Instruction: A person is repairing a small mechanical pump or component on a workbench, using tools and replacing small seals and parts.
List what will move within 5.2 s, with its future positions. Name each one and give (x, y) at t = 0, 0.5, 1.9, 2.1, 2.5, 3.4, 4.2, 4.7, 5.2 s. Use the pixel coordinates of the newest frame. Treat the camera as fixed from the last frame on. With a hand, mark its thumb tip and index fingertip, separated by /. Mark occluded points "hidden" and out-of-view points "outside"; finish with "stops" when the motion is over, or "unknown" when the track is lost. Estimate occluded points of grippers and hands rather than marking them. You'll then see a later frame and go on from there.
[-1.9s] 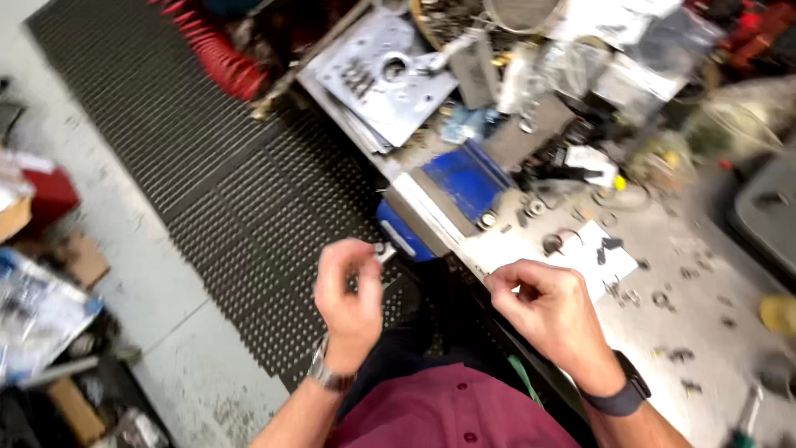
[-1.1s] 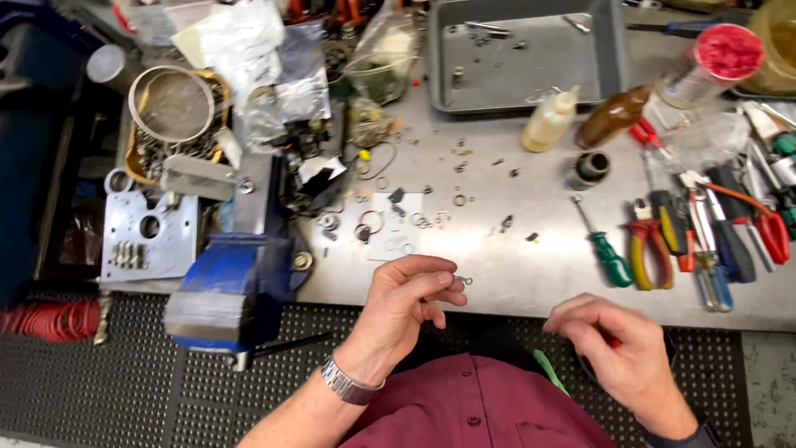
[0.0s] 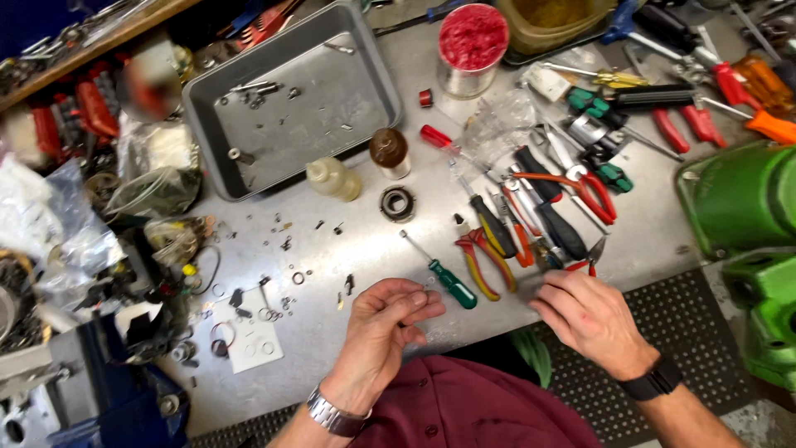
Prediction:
small wire spring clip: (434, 292) (399, 284) (319, 254) stops
red-handled needle-nose pliers: (588, 260) (634, 203) hidden hidden hidden hidden hidden hidden hidden
small brass pin: hidden hidden (267, 228) (267, 228) (275, 226) (328, 280) stops
left hand: (421, 299)/(418, 293) (394, 294)/(392, 291) (330, 445)/(341, 425) (286, 349)/(291, 338) (271, 239)/(274, 226) (291, 294)/(289, 287) (266, 292)/(267, 288) (260, 227)/(265, 216) (280, 241)/(280, 232)
right hand: (530, 305)/(538, 293) (585, 259)/(594, 249) (532, 354)/(523, 336) (538, 348)/(532, 331) (455, 338)/(463, 329) (279, 216)/(276, 213) (431, 322)/(433, 328) (597, 347)/(598, 329) (514, 351)/(510, 347)

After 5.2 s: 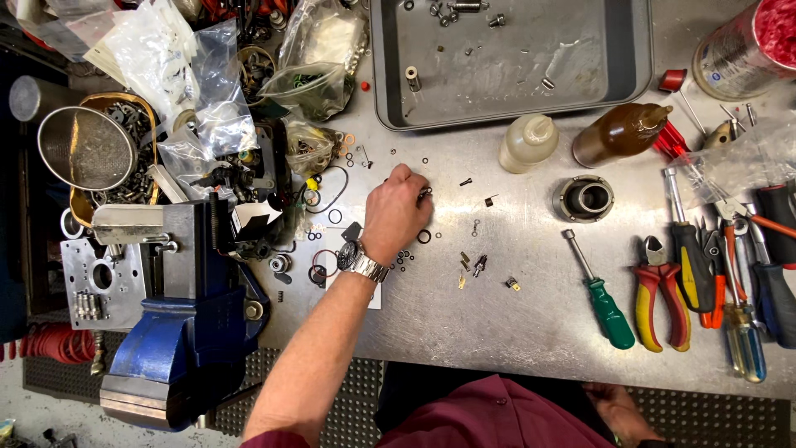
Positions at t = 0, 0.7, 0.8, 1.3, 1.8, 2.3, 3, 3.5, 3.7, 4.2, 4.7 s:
left hand: (425, 197)/(425, 187) (391, 228)/(392, 215) (394, 231)/(397, 217) (408, 234)/(409, 218) (411, 231)/(415, 217) (413, 233)/(415, 219) (415, 232)/(413, 230) (328, 177)/(300, 153) (294, 151)/(289, 142) (304, 154)/(291, 149) (319, 244)/(332, 226)
right hand: (587, 389)/(582, 383) (615, 421)/(629, 427) (607, 407)/(614, 413) (582, 367)/(585, 337) (591, 388)/(595, 339) (541, 361)/(543, 337) (522, 332)/(525, 307) (518, 326)/(517, 301) (517, 329)/(517, 305) (520, 331)/(523, 309) (529, 327)/(532, 306)

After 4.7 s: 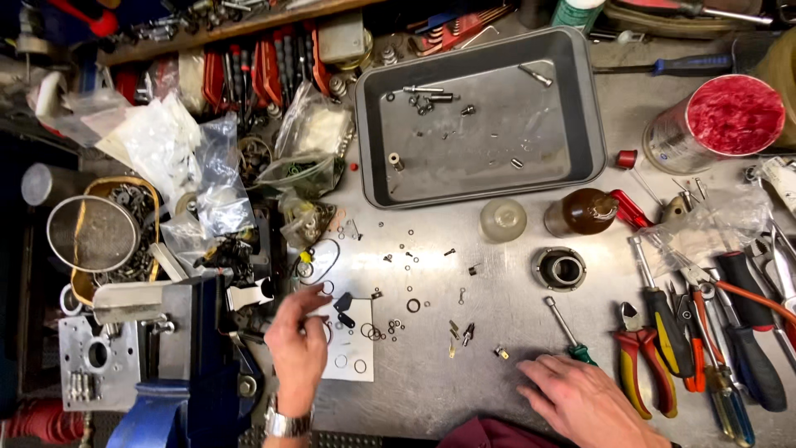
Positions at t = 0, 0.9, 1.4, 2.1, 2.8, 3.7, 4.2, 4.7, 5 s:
gray metal tray: (480, 121) (480, 121) (480, 121) (480, 121) (480, 121) (494, 98) (496, 100) (500, 116) (500, 116)
left hand: (307, 319)/(320, 300) (336, 351)/(334, 342) (341, 380)/(340, 372) (346, 406)/(346, 399) (295, 403)/(293, 401) (281, 396)/(279, 392) (282, 395)/(282, 391) (292, 388)/(289, 386) (309, 380)/(305, 375)
right hand: (518, 393)/(519, 371) (514, 392)/(514, 371) (515, 403)/(516, 379) (487, 375)/(487, 351) (438, 355)/(433, 335) (400, 212)/(415, 207) (406, 216)/(416, 198) (400, 290)/(405, 269) (446, 317)/(449, 298)

